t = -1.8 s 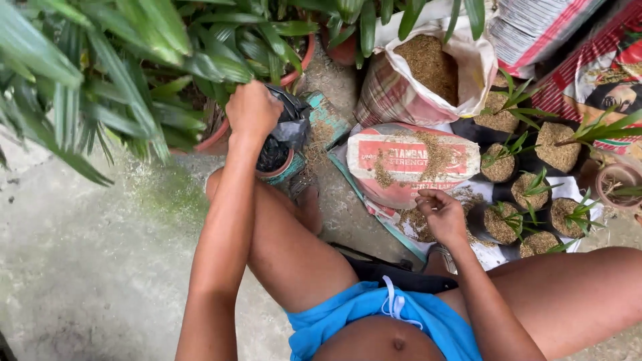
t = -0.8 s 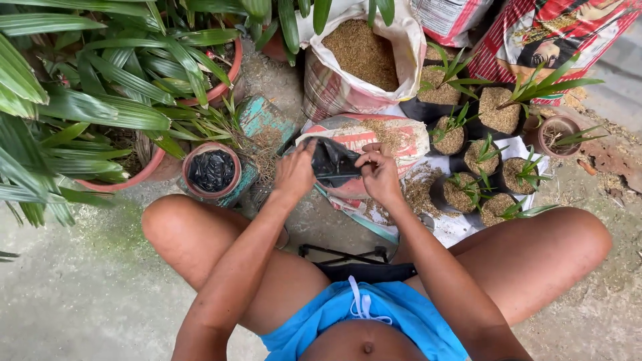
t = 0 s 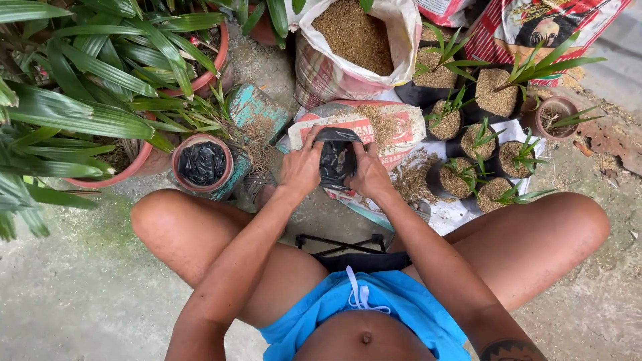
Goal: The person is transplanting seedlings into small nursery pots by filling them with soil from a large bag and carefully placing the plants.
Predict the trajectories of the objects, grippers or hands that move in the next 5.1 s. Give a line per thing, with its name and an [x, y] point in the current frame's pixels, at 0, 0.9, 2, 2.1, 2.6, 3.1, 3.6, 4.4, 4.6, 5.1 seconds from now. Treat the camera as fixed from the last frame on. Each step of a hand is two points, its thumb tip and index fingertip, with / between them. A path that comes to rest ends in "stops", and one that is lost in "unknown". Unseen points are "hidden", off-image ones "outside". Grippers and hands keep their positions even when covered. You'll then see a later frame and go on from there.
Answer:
black plastic nursery bag: [336, 158] [331, 153] [331, 147] [334, 147] [336, 142] [341, 140] [343, 135] [342, 141] [342, 140] [342, 135]
left hand: [309, 170]/[321, 141] [310, 176]/[313, 132] [318, 161]/[324, 128] [320, 158]/[326, 127] [318, 157]/[324, 125] [319, 155]/[323, 124] [319, 156]/[325, 124] [323, 151]/[329, 121] stops
right hand: [348, 183]/[351, 144] [355, 163]/[341, 154] [329, 158]/[323, 145] [334, 164]/[331, 143] [333, 163]/[326, 136] [363, 132]/[374, 123] [369, 139]/[370, 132] [341, 151]/[335, 138] [338, 155]/[332, 135] [353, 138]/[343, 130]

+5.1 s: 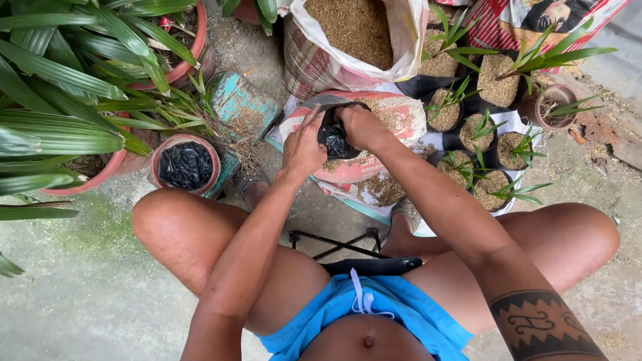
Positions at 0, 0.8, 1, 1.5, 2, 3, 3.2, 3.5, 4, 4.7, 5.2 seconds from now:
black plastic nursery bag: [339, 131] [335, 130] [335, 131] [330, 130] [329, 129] [343, 131] [348, 131] stops
right hand: [350, 134]/[339, 125] [331, 151]/[322, 124] [334, 145]/[328, 128] [321, 143]/[327, 127] [336, 132]/[329, 124] [366, 103]/[361, 80] [373, 15]/[367, 7] [332, 9]/outside [332, 74]/[351, 52] [356, 14]/[364, 21] [361, 6]/[382, 10]

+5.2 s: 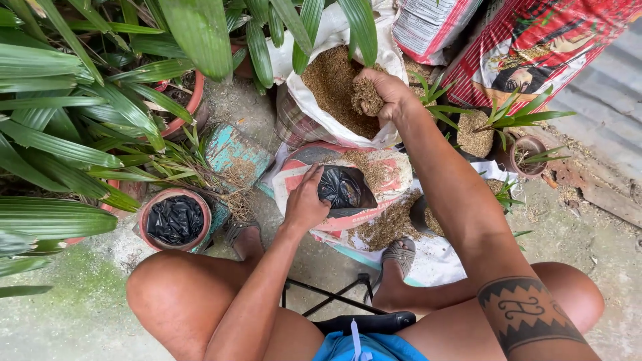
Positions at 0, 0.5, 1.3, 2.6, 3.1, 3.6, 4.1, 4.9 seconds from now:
right hand: [354, 79]/[371, 78] [355, 98]/[361, 92] [329, 187]/[341, 180] [326, 188]/[333, 184] [327, 189]/[335, 185] [333, 184]/[335, 176] [343, 191]/[337, 173] [340, 189]/[341, 186]

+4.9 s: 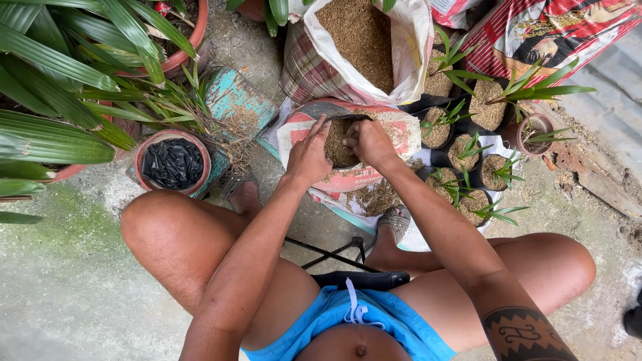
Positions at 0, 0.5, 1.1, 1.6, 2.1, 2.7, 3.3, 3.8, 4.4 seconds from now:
right hand: [346, 148]/[348, 145] [339, 140]/[339, 133] [343, 148]/[338, 136] [345, 156]/[338, 147] [339, 148]/[323, 145] [348, 149]/[339, 143] [351, 155]/[338, 148] [347, 149]/[337, 143] [351, 151]/[337, 148]

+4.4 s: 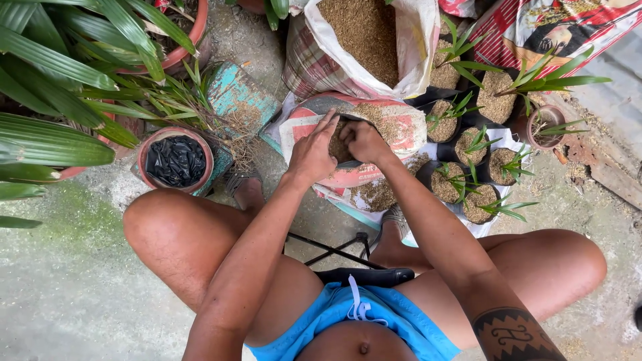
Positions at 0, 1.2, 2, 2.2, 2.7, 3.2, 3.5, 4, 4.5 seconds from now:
right hand: [355, 146]/[340, 143] [348, 151]/[333, 148] [354, 146]/[342, 143] [349, 146]/[336, 138] [366, 110]/[350, 100] [349, 36]/[372, 45] [356, 80]/[368, 74] [381, 19]/[390, 32] [390, 22]/[393, 21]

